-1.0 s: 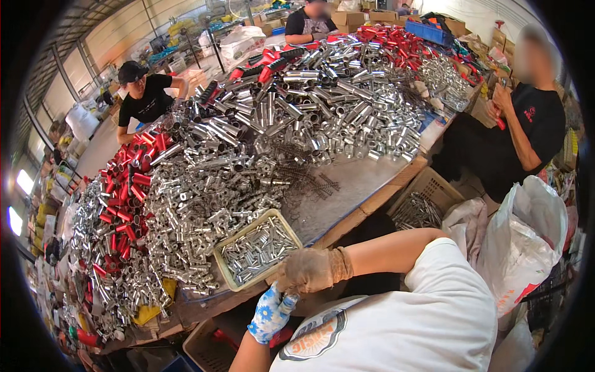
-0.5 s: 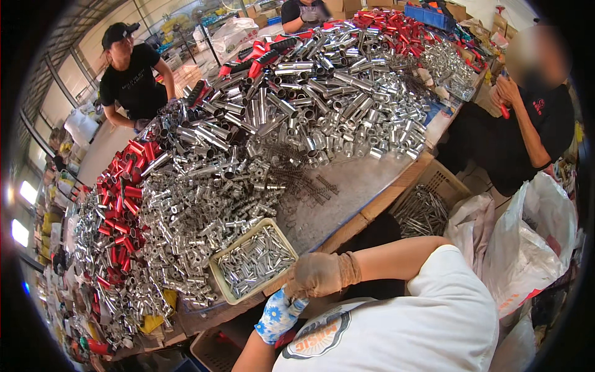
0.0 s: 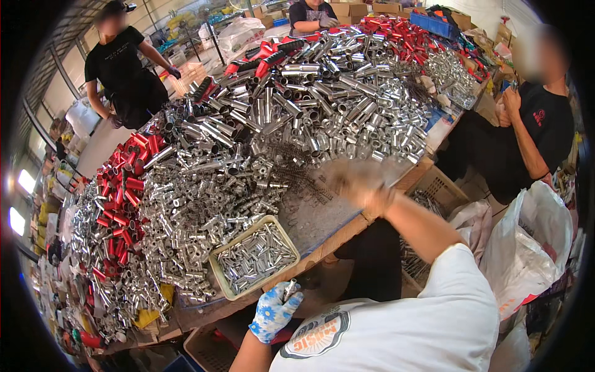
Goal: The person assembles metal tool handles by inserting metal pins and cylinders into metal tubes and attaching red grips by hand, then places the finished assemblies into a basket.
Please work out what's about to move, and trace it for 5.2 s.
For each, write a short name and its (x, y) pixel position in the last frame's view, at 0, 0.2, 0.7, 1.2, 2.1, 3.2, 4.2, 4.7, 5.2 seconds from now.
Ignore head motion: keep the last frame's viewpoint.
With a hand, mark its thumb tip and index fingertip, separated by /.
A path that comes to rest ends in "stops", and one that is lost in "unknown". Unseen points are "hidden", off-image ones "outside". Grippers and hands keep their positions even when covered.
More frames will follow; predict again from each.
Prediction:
metal tool with red pistol grip: (291, 291) (298, 287) (297, 287) (300, 296) (309, 294) (271, 325) hidden hidden hidden
short chrome cylinder sleeve: hidden hidden (332, 194) (320, 236) (298, 302) (221, 339) hidden hidden hidden
left hand: (301, 295)/(296, 288) (306, 295)/(301, 288) (306, 298)/(301, 286) (307, 303)/(301, 294) (307, 313)/(300, 302) (229, 327)/(236, 324) (319, 265)/(335, 264) (324, 289)/(327, 284) (335, 288)/(336, 285)
right hand: (334, 188)/(326, 171) (352, 144)/(359, 139) (331, 198)/(328, 183) (295, 304)/(295, 291) (299, 306)/(276, 284) (312, 320)/(288, 308) (302, 270)/(303, 271) (273, 285)/(271, 282) (268, 285)/(265, 279)

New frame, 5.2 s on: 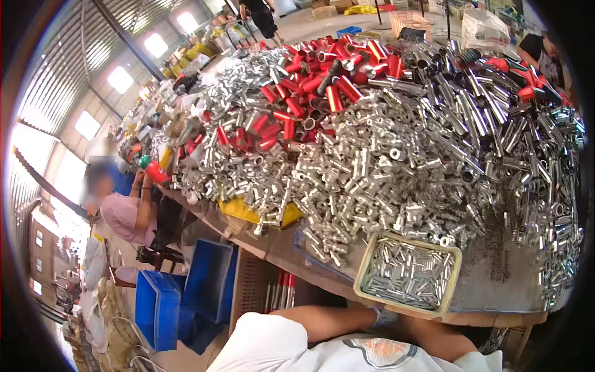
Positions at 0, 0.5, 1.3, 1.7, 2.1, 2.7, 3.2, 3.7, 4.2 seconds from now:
metal tool with red pistol grip: hidden hidden (396, 319) (313, 321) (297, 312) (273, 298) hidden hidden hidden
short chrome cylinder sleeve: hidden hidden hidden (268, 298) (260, 308) hidden hidden hidden hidden
left hand: (399, 320)/(401, 317) (400, 305)/(402, 302) (361, 280)/(379, 290) (258, 285)/(272, 288) (267, 306)/(260, 292) (278, 303)/(274, 303) (287, 303)/(279, 295) (300, 298)/(285, 291) (272, 284)/(264, 278)
right hand: (378, 293)/(378, 282) (379, 306)/(383, 293) (415, 344)/(407, 331) (354, 346)/(350, 321) (315, 309)/(316, 312) (325, 321)/(333, 305) (335, 317)/(340, 303) (325, 327)/(329, 308) (370, 335)/(368, 321)

